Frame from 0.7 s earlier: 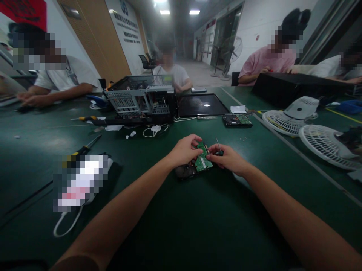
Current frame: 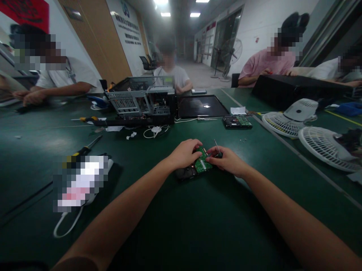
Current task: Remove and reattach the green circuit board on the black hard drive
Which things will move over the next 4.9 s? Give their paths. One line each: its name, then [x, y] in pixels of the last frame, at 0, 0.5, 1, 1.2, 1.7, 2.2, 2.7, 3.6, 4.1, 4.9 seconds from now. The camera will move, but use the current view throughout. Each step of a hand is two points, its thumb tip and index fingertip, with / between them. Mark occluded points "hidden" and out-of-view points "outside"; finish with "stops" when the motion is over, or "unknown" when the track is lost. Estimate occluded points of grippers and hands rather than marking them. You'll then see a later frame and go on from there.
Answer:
green circuit board: [203, 160] [203, 160] [204, 161] [204, 163] [204, 164] [203, 164] [203, 164] [204, 164] [207, 165] [207, 166]
green-handled screwdriver: [219, 153] [220, 153] [220, 151] [231, 143] [251, 142] [246, 140] [247, 140] [249, 141] [234, 144] [217, 152]
left hand: [201, 153]/[203, 145] [204, 163]/[201, 149] [204, 164]/[203, 148] [205, 172]/[207, 152] [200, 182]/[208, 154] [199, 182]/[208, 153] [200, 181]/[208, 154] [199, 182]/[208, 154] [201, 180]/[210, 158] [199, 178]/[210, 159]
right hand: [206, 159]/[207, 154] [206, 158]/[208, 154] [209, 155]/[210, 153] [223, 144]/[224, 147] [249, 143]/[249, 141] [246, 141]/[245, 139] [245, 140]/[247, 141] [248, 142]/[250, 141] [228, 145]/[229, 145] [212, 153]/[210, 153]

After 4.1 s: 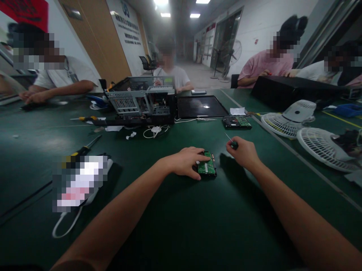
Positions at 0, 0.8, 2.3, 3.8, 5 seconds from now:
black hard drive: [198, 167] [199, 166] [198, 166] [199, 152] [198, 151]
green-handled screwdriver: [234, 144] [217, 152] [219, 152] [231, 138] [225, 139]
left hand: [201, 180]/[210, 158] [199, 177]/[210, 159] [199, 177]/[210, 159] [200, 162]/[207, 159] [203, 168]/[203, 164]
right hand: [228, 145]/[228, 145] [212, 153]/[210, 153] [212, 152]/[212, 153] [229, 136]/[233, 131] [222, 142]/[227, 126]

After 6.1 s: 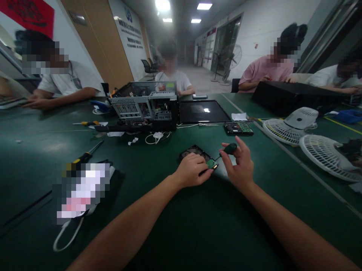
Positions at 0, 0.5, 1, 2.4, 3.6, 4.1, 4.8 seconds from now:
green circuit board: [210, 163] [208, 163] [207, 162] [208, 168] [192, 187] [194, 185] [191, 191]
black hard drive: [198, 154] [196, 153] [196, 152] [198, 158] [187, 179] [190, 178] [188, 184]
green-handled screwdriver: [227, 151] [226, 149] [224, 148] [222, 147] [211, 168] [216, 170] [212, 172]
left hand: [212, 172]/[207, 171] [206, 167]/[203, 170] [206, 167]/[202, 169] [205, 168]/[202, 168] [186, 187]/[175, 158] [186, 184]/[176, 161] [179, 187]/[182, 179]
right hand: [222, 154]/[235, 137] [223, 156]/[234, 138] [219, 155]/[232, 137] [218, 151]/[227, 138] [207, 172]/[213, 157] [211, 176]/[220, 159] [212, 177]/[217, 161]

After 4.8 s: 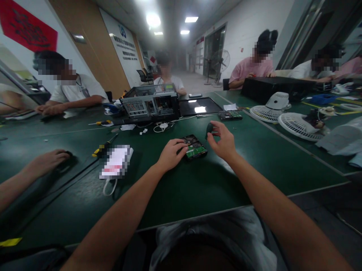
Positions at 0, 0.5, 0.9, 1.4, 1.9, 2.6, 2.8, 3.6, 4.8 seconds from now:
green circuit board: [196, 151] [196, 152] [197, 152] [197, 151] [195, 152] [201, 149] [202, 147] [200, 149] [200, 149]
left hand: [187, 149]/[188, 145] [190, 155]/[190, 149] [189, 153]/[190, 150] [189, 154]/[189, 150] [188, 162]/[188, 149] [202, 155]/[197, 148] [205, 150]/[200, 145] [194, 158]/[194, 149] [190, 155]/[191, 147]
right hand: [209, 134]/[211, 122] [208, 134]/[210, 122] [209, 134]/[215, 121] [209, 134]/[212, 123] [210, 134]/[212, 123] [212, 131]/[216, 119] stops

